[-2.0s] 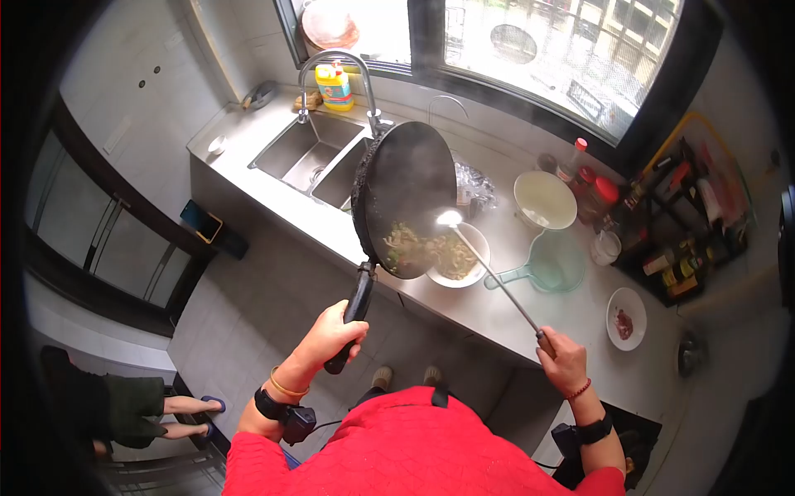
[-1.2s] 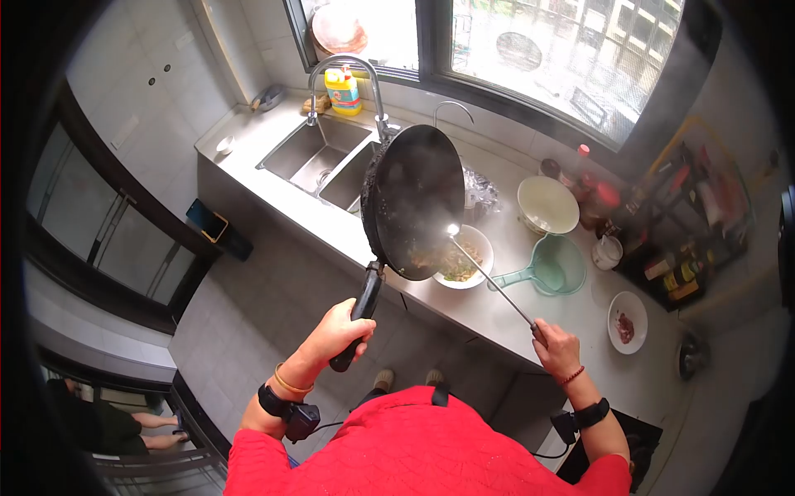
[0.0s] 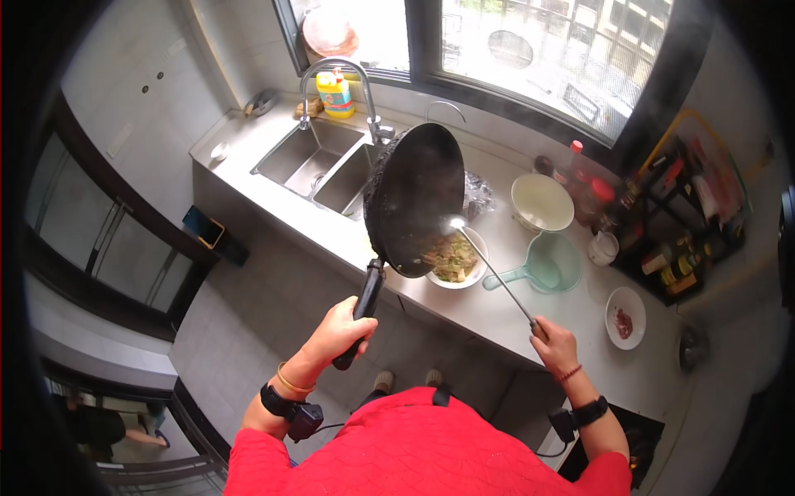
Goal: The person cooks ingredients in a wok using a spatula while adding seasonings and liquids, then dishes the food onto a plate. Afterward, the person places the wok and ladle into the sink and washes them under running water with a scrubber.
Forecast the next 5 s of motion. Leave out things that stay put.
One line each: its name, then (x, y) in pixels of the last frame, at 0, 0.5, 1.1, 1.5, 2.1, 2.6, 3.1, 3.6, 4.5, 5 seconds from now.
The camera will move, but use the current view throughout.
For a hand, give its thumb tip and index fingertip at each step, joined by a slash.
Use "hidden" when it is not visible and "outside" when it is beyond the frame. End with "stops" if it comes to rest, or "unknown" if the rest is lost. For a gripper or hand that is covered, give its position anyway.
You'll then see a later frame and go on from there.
black wok: (415, 201) (417, 198) (410, 198) (411, 198) (406, 193) (403, 193) (355, 182) (282, 169) (322, 165) (325, 173)
metal ladle with wooden handle: (493, 274) (486, 279) (504, 278) (511, 289) (477, 278) (489, 279) (459, 216) (330, 187) (325, 184) (324, 185)
left hand: (375, 323)/(365, 321) (373, 318)/(363, 315) (366, 318)/(356, 317) (363, 320)/(353, 318) (356, 321)/(350, 316) (351, 313)/(346, 306) (274, 264)/(279, 265) (227, 209)/(225, 212) (276, 169)/(276, 171) (263, 174)/(260, 173)
right hand: (536, 336)/(537, 321) (532, 343)/(534, 325) (538, 340)/(542, 322) (549, 355)/(553, 336) (538, 349)/(540, 331) (541, 342)/(543, 324) (458, 312)/(456, 299) (307, 207)/(298, 212) (299, 167)/(294, 182) (376, 138)/(384, 126)

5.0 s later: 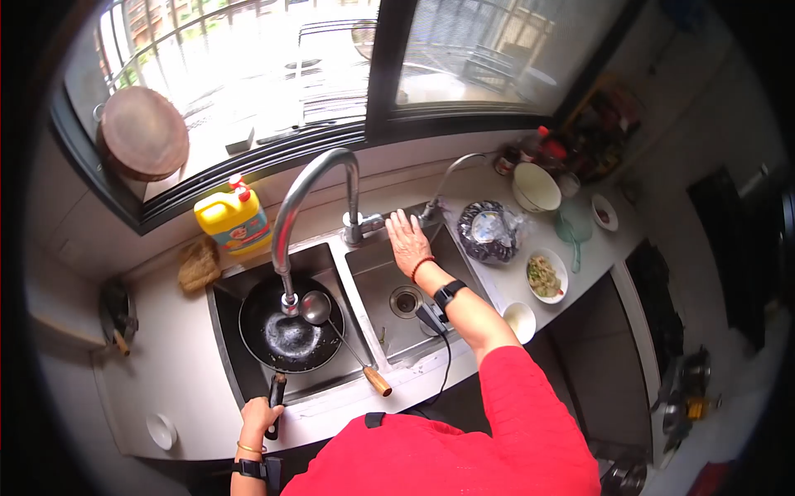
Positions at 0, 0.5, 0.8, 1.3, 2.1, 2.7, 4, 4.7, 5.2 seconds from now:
metal ladle with wooden handle: (345, 342) (345, 342) (345, 342) (345, 342) (345, 342) (345, 342) (345, 342) (308, 353) (310, 354)
tan loofah scrubber: (199, 264) (199, 264) (199, 264) (199, 264) (199, 264) (199, 264) (276, 296) (325, 316) (322, 316)
left hand: (280, 410)/(268, 411) (275, 330)/(281, 330) (304, 288)/(305, 298) (288, 297)/(293, 303) (284, 304)/(286, 317) (215, 295)/(200, 276) (268, 309)/(266, 306) (324, 389)/(318, 394) (318, 383)/(318, 389)
right hand: (394, 242)/(388, 220) (388, 239)/(391, 219) (376, 312)/(374, 307) (339, 316)/(333, 318) (305, 307)/(304, 303) (343, 345)/(340, 329) (295, 310)/(295, 309) (332, 297)/(331, 296) (329, 298)/(328, 297)

